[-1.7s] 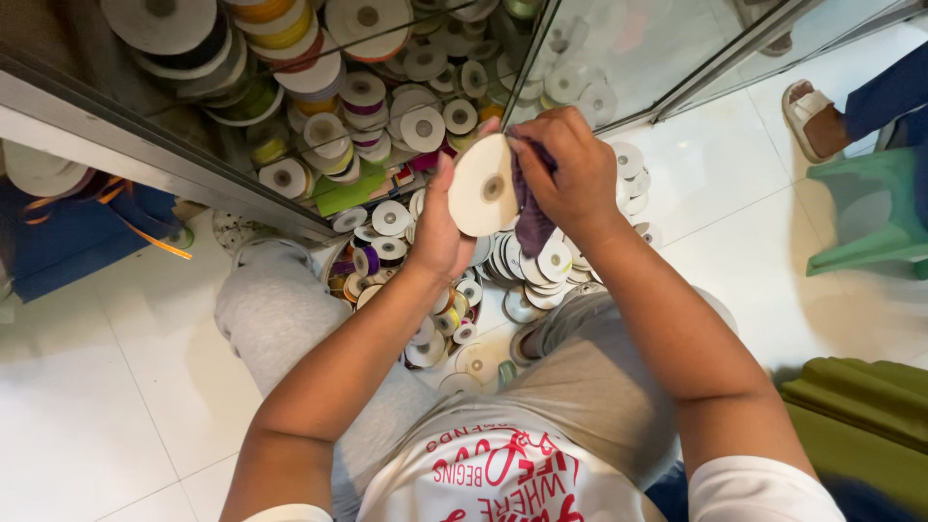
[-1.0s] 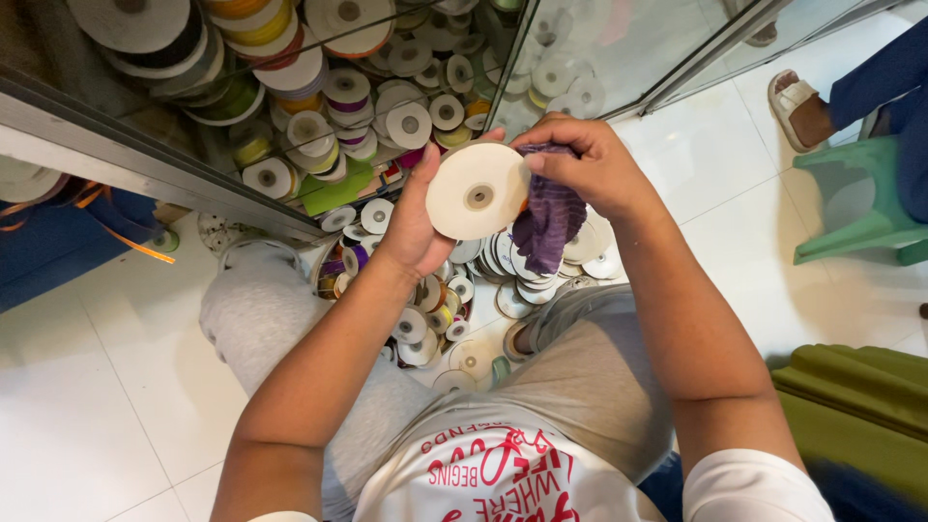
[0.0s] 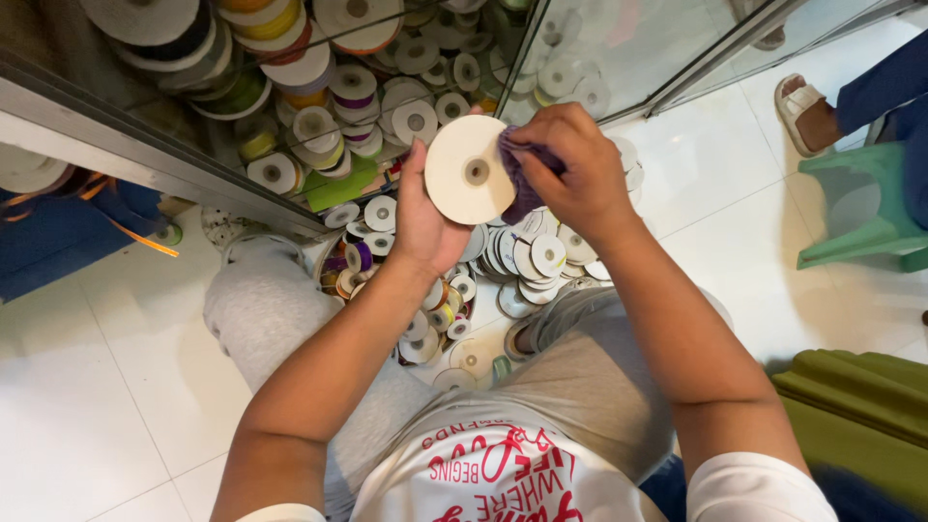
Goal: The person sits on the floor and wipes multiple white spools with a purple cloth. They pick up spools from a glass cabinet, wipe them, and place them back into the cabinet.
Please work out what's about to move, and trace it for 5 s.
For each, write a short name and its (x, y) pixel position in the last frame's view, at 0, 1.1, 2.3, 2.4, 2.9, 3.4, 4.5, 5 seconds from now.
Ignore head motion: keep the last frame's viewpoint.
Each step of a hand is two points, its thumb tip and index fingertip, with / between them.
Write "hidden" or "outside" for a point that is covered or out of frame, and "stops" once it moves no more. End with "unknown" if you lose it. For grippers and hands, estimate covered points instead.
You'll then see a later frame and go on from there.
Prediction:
purple striped cloth: (522, 177) (472, 251) (492, 215) (546, 170) (523, 211) (514, 221) (523, 235) (513, 247)
white spool of orange ribbon: (474, 171) (452, 159) (466, 182) (474, 178) (441, 153) (475, 177) (487, 191) (488, 180)
left hand: (417, 142)/(472, 118) (398, 158)/(437, 107) (415, 170)/(454, 128) (428, 171)/(467, 132) (372, 136)/(429, 107) (454, 167)/(479, 145) (450, 150)/(511, 148) (440, 149)/(506, 143)
right hand: (519, 160)/(519, 140) (458, 220)/(444, 212) (483, 190)/(473, 178) (469, 207)/(457, 195) (526, 154)/(523, 139) (491, 180)/(488, 167) (493, 169)/(489, 160) (480, 193)/(472, 184)

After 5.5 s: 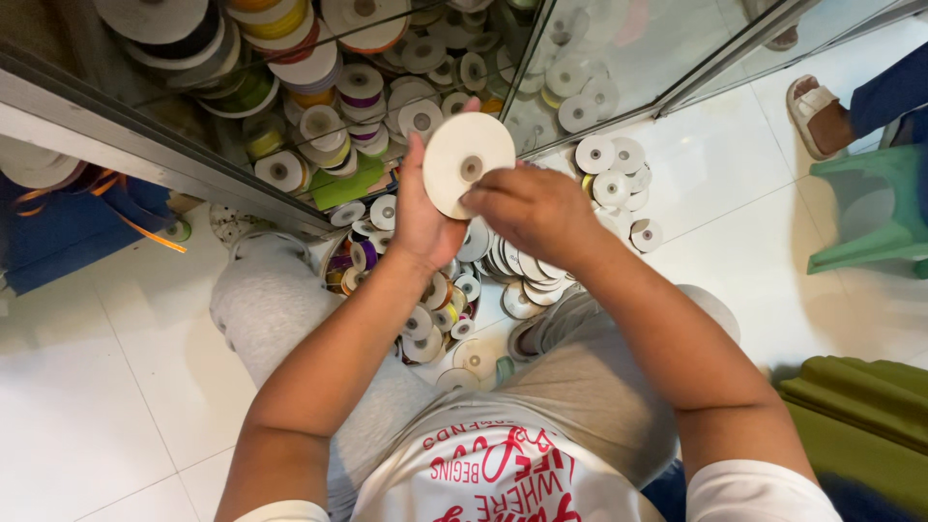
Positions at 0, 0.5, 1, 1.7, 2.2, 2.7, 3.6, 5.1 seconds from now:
purple striped cloth: (505, 259) (495, 270) (493, 270) (516, 232) (504, 241) (500, 239) (480, 236) (539, 180)
white spool of orange ribbon: (470, 165) (469, 162) (467, 166) (468, 177) (480, 190) (476, 183) (461, 170) (493, 176)
left hand: (410, 128)/(483, 119) (420, 140)/(477, 118) (414, 141)/(465, 117) (422, 162)/(457, 126) (445, 179)/(488, 133) (432, 174)/(476, 126) (411, 163)/(451, 111) (453, 169)/(496, 132)
right hand: (483, 206)/(476, 205) (462, 222)/(452, 211) (457, 218)/(448, 211) (505, 183)/(498, 172) (512, 161)/(509, 153) (508, 178)/(502, 168) (489, 196)/(481, 185) (473, 216)/(465, 209)

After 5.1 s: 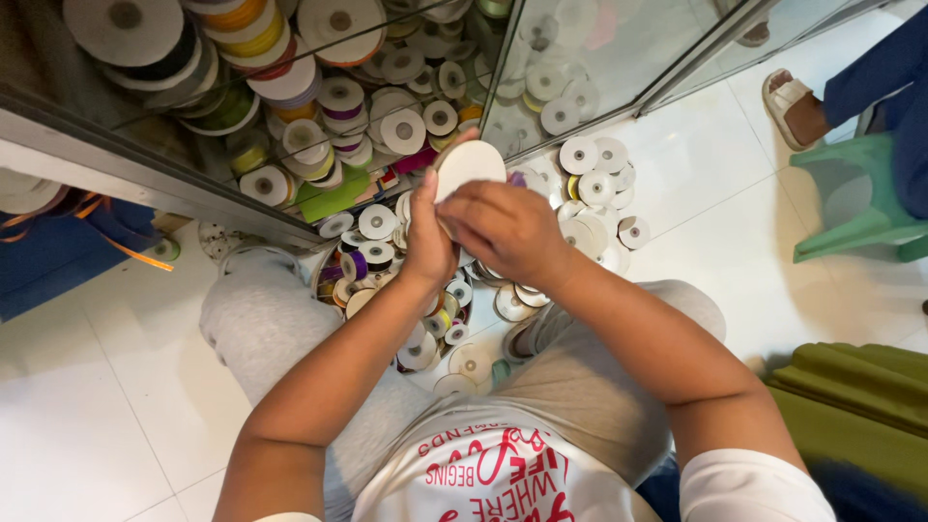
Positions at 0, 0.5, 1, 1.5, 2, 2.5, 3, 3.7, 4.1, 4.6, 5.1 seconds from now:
purple striped cloth: (515, 183) (472, 270) (464, 265) (491, 241) (512, 279) (535, 251) (524, 258) (545, 252) (598, 241) (602, 232) (615, 223)
white spool of orange ribbon: (470, 181) (430, 172) (458, 190) (454, 216) (412, 165) (442, 152) (323, 19) stops
left hand: (431, 176)/(472, 138) (394, 152)/(430, 112) (417, 161)/(484, 150) (440, 171)/(497, 155) (358, 138)/(408, 109) (425, 137)/(443, 165) (391, 69)/(411, 74) (391, 64)/(404, 60) (458, 227)/(465, 202) (455, 275)/(459, 216) (484, 244)/(497, 240)
right hand: (453, 221)/(445, 214) (475, 219)/(458, 218) (456, 228)/(445, 219) (481, 183)/(473, 172) (464, 237)/(458, 232) (509, 228)/(505, 218) (516, 230)/(503, 220) (540, 229)/(526, 213) (594, 209)/(580, 193) (594, 206)/(582, 195) (614, 197)/(605, 183)

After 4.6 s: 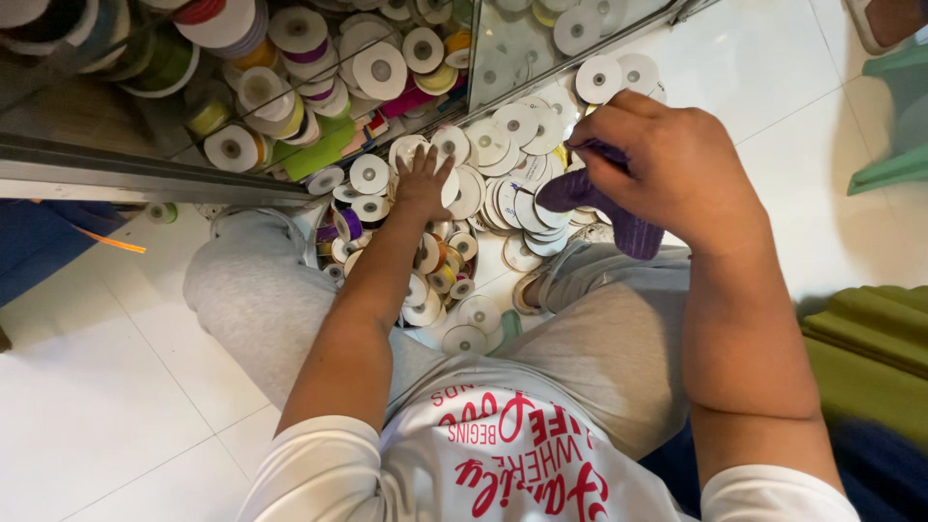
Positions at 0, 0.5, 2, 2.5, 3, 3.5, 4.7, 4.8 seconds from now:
purple striped cloth: (606, 197) (621, 188) (482, 181) (453, 213) (466, 191) (447, 183) (495, 183) (489, 206)
white ribbon spool: hidden hidden (432, 119) (407, 128) (424, 161) (404, 125) (468, 116) (467, 122)
left hand: (456, 229)/(457, 163) (486, 193)/(501, 187) (407, 135)/(422, 106) (335, 96)/(425, 77) (373, 110)/(449, 89) (327, 98)/(386, 83) (469, 164)/(470, 140) (469, 164)/(471, 161)
right hand: (597, 166)/(583, 152) (621, 155)/(610, 136) (450, 121)/(445, 103) (400, 157)/(393, 144) (428, 127)/(420, 113) (441, 137)/(436, 126) (485, 106)/(479, 99) (462, 136)/(454, 130)

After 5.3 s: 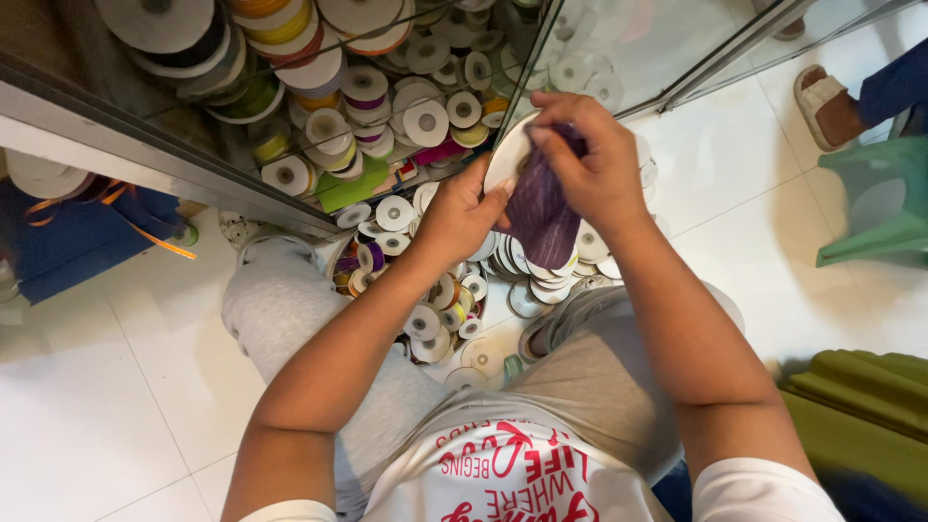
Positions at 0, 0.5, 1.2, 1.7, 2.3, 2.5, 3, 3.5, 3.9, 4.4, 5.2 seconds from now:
purple striped cloth: (544, 207) (550, 249) (546, 216) (537, 210) (538, 214) (563, 203) (569, 201) (566, 203) (567, 212) (544, 217) (537, 236)
white ribbon spool: (515, 160) (502, 188) (512, 174) (505, 178) (508, 172) (524, 165) (528, 166) (524, 167) (519, 182) (509, 170) (505, 177)
left hand: (508, 196)/(520, 175) (509, 218)/(521, 199) (527, 205)/(525, 162) (513, 196)/(515, 166) (517, 193)/(515, 153) (519, 202)/(510, 138) outside outside (512, 214)/(503, 136) (516, 208)/(524, 185) (514, 204)/(515, 165)
right hand: (532, 144)/(533, 140) (505, 194)/(501, 193) (550, 140)/(554, 131) (524, 161)/(524, 157) (548, 140)/(548, 135) (561, 139)/(565, 131) (568, 144)/(572, 137) (564, 148)/(568, 139) (555, 155)/(556, 145) (530, 148)/(531, 142) (514, 180)/(512, 173)

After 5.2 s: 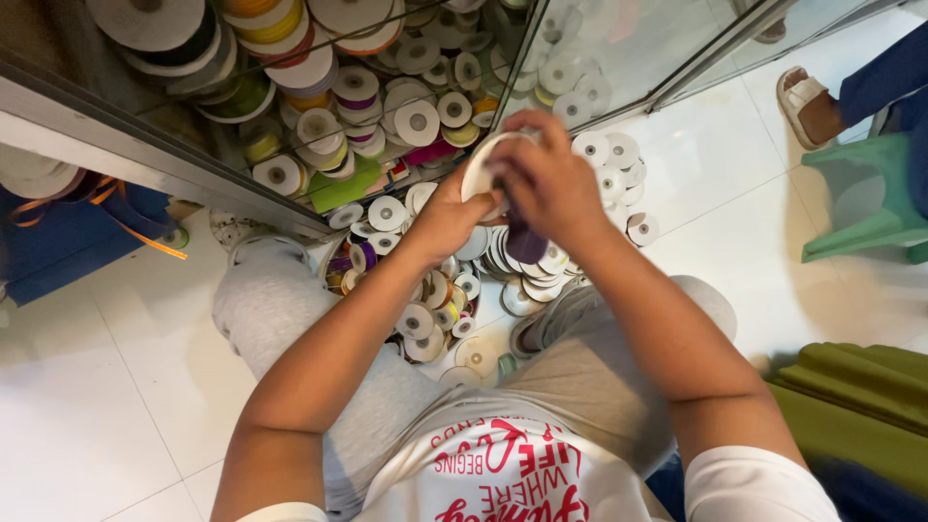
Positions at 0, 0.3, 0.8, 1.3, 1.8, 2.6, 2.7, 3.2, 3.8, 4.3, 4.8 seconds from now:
purple striped cloth: (525, 232) (523, 233) (540, 187) (508, 216) (519, 222) (514, 219) (514, 219) (558, 209) (555, 215) (605, 197) (622, 192)
white ribbon spool: (493, 175) (491, 176) (447, 149) (459, 151) (469, 151) (467, 150) (468, 150) (434, 90) outside hidden hidden
left hand: (502, 202)/(502, 164) (502, 203)/(503, 169) (413, 150)/(439, 132) (454, 163)/(464, 148) (463, 162)/(472, 150) (463, 165)/(476, 156) (467, 165)/(477, 159) (423, 88)/(422, 94) (418, 40)/(417, 16) (447, 94)/(457, 118) (462, 267)/(471, 212)
right hand: (501, 176)/(499, 170) (503, 168)/(502, 158) (570, 117)/(577, 116) (501, 164)/(504, 152) (496, 168)/(496, 143) (508, 160)/(507, 178) (507, 160)/(511, 177) (545, 163)/(557, 173) (552, 171)/(568, 183) (611, 144)/(628, 163) (625, 142)/(638, 159)

